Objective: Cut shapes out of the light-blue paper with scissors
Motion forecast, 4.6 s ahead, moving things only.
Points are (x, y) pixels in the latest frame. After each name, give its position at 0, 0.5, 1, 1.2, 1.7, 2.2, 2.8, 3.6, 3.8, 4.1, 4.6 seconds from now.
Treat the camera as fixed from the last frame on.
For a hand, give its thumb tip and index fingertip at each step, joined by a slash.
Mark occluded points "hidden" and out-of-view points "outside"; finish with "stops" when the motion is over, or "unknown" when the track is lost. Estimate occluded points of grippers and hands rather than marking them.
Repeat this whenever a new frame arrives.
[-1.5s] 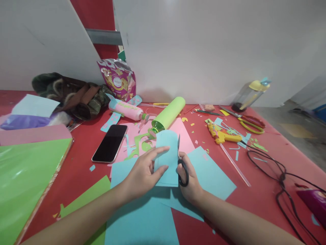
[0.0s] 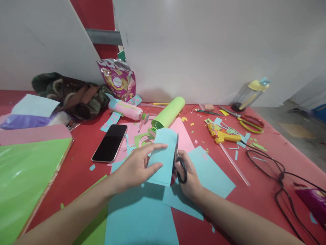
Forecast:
light-blue paper piece with rounded end: (163, 157) (161, 157) (161, 158) (161, 158) (158, 158) (154, 160) (152, 160) (141, 161) (142, 166) (145, 178) (144, 182)
left hand: (161, 162)/(165, 147) (158, 161)/(164, 147) (159, 163)/(165, 148) (159, 162)/(165, 148) (156, 162)/(162, 148) (151, 164)/(160, 150) (149, 164)/(159, 149) (139, 165)/(150, 152) (140, 170)/(153, 156) (141, 181)/(158, 171) (140, 184)/(154, 180)
right hand: (178, 160)/(172, 156) (176, 161)/(172, 156) (179, 161)/(172, 155) (178, 160)/(172, 156) (177, 162)/(172, 157) (177, 164)/(170, 157) (175, 164)/(170, 158) (171, 163)/(170, 158) (175, 159)/(173, 153) (168, 163)/(174, 154) (164, 172)/(170, 158)

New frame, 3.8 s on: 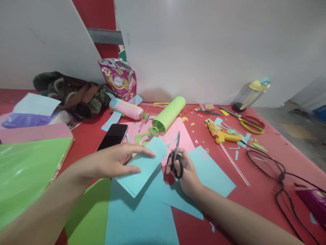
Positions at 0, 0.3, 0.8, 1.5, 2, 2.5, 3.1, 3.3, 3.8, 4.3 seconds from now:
light-blue paper piece with rounded end: (143, 165) (146, 177) (144, 181) (158, 155) (160, 153) (151, 143) (153, 139) (153, 139) (155, 141) (159, 143)
black-handled scissors: (176, 156) (179, 156) (172, 161) (186, 152) (188, 151) (186, 149) (176, 159) (178, 158) stops
left hand: (141, 169)/(153, 156) (142, 180)/(159, 170) (140, 183)/(154, 179) (150, 143)/(147, 146) (160, 156)/(158, 150) (149, 148)/(146, 151) (151, 142)/(151, 143) (151, 142)/(151, 143) (154, 145)/(154, 145) (157, 147)/(157, 150)
right hand: (176, 159)/(173, 153) (168, 163)/(174, 153) (164, 171)/(170, 158) (175, 157)/(184, 149) (177, 155)/(186, 149) (179, 151)/(185, 147) (178, 167)/(171, 153) (180, 163)/(172, 152) (179, 163)/(171, 154) (179, 160)/(174, 153)

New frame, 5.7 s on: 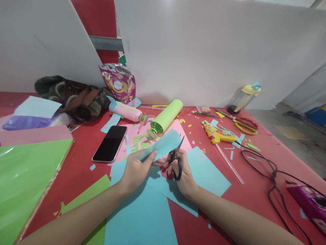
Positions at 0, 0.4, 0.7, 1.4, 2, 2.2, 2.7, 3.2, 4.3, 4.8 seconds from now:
light-blue paper piece with rounded end: (161, 146) (162, 146) (161, 146) (155, 142) (153, 142) stops
left hand: (159, 151)/(160, 158) (158, 151)/(160, 157) (159, 150)/(160, 159) (154, 145)/(154, 149) (151, 145)/(151, 147) (151, 145)/(151, 146) (151, 145)/(152, 146) (151, 146)/(151, 150) (150, 146)/(152, 145) (150, 145)/(151, 147)

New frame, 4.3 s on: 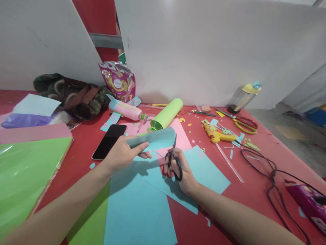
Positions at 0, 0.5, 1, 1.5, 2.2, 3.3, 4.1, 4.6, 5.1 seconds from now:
left hand: (150, 144)/(152, 143) (150, 144)/(151, 145) (150, 145)/(151, 147) (150, 144)/(149, 148) (150, 144)/(148, 150) (148, 145)/(147, 150) (148, 146)/(145, 152) (147, 146)/(144, 153) (144, 146)/(141, 150)

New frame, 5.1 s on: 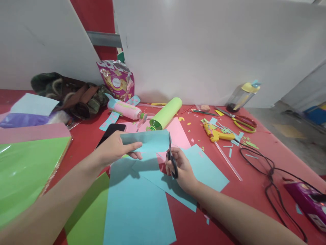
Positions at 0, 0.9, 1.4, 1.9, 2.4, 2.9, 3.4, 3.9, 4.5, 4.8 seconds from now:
light-blue paper piece with rounded end: (146, 142) (145, 145) (141, 147) (139, 147) (137, 147) (133, 148) (133, 149) (133, 151) (145, 165) (148, 170)
black-handled scissors: (171, 156) (170, 158) (168, 160) (166, 160) (165, 161) (163, 164) (162, 164) (163, 164) (172, 158) (167, 163)
left hand: (143, 144)/(140, 149) (143, 147)/(138, 152) (138, 148)/(134, 150) (135, 148)/(130, 150) (133, 149)/(128, 151) (129, 152)/(122, 153) (127, 151)/(120, 153) (129, 153)/(119, 160) (141, 166)/(139, 167) (145, 170)/(148, 169)
right hand: (167, 160)/(169, 154) (170, 162)/(168, 155) (168, 165)/(164, 157) (167, 167)/(163, 158) (165, 168)/(162, 159) (164, 172)/(161, 162) (159, 174)/(161, 164) (162, 173)/(160, 163) (162, 168)/(168, 155) (160, 174)/(163, 161)

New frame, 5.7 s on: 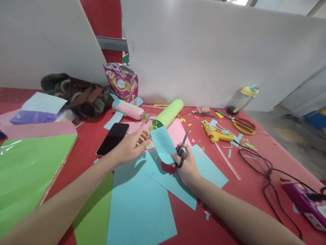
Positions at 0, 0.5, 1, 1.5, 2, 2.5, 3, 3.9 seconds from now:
light-blue paper piece with rounded end: (164, 144) (159, 148) (155, 142) (142, 131) (147, 135) (147, 137) (147, 137) (146, 135)
black-handled scissors: (181, 150) (178, 154) (177, 153) (165, 160) (166, 162) stops
left hand: (151, 140)/(149, 139) (164, 159)/(165, 159) (162, 156)/(162, 151) (153, 144)/(152, 137) (155, 148)/(156, 140) stops
right hand: (172, 154)/(178, 148) (168, 158)/(176, 150) (167, 158)/(173, 150) (165, 168)/(161, 158) (170, 168)/(161, 158) (170, 166)/(162, 158) (170, 166)/(162, 159) (168, 168)/(161, 162)

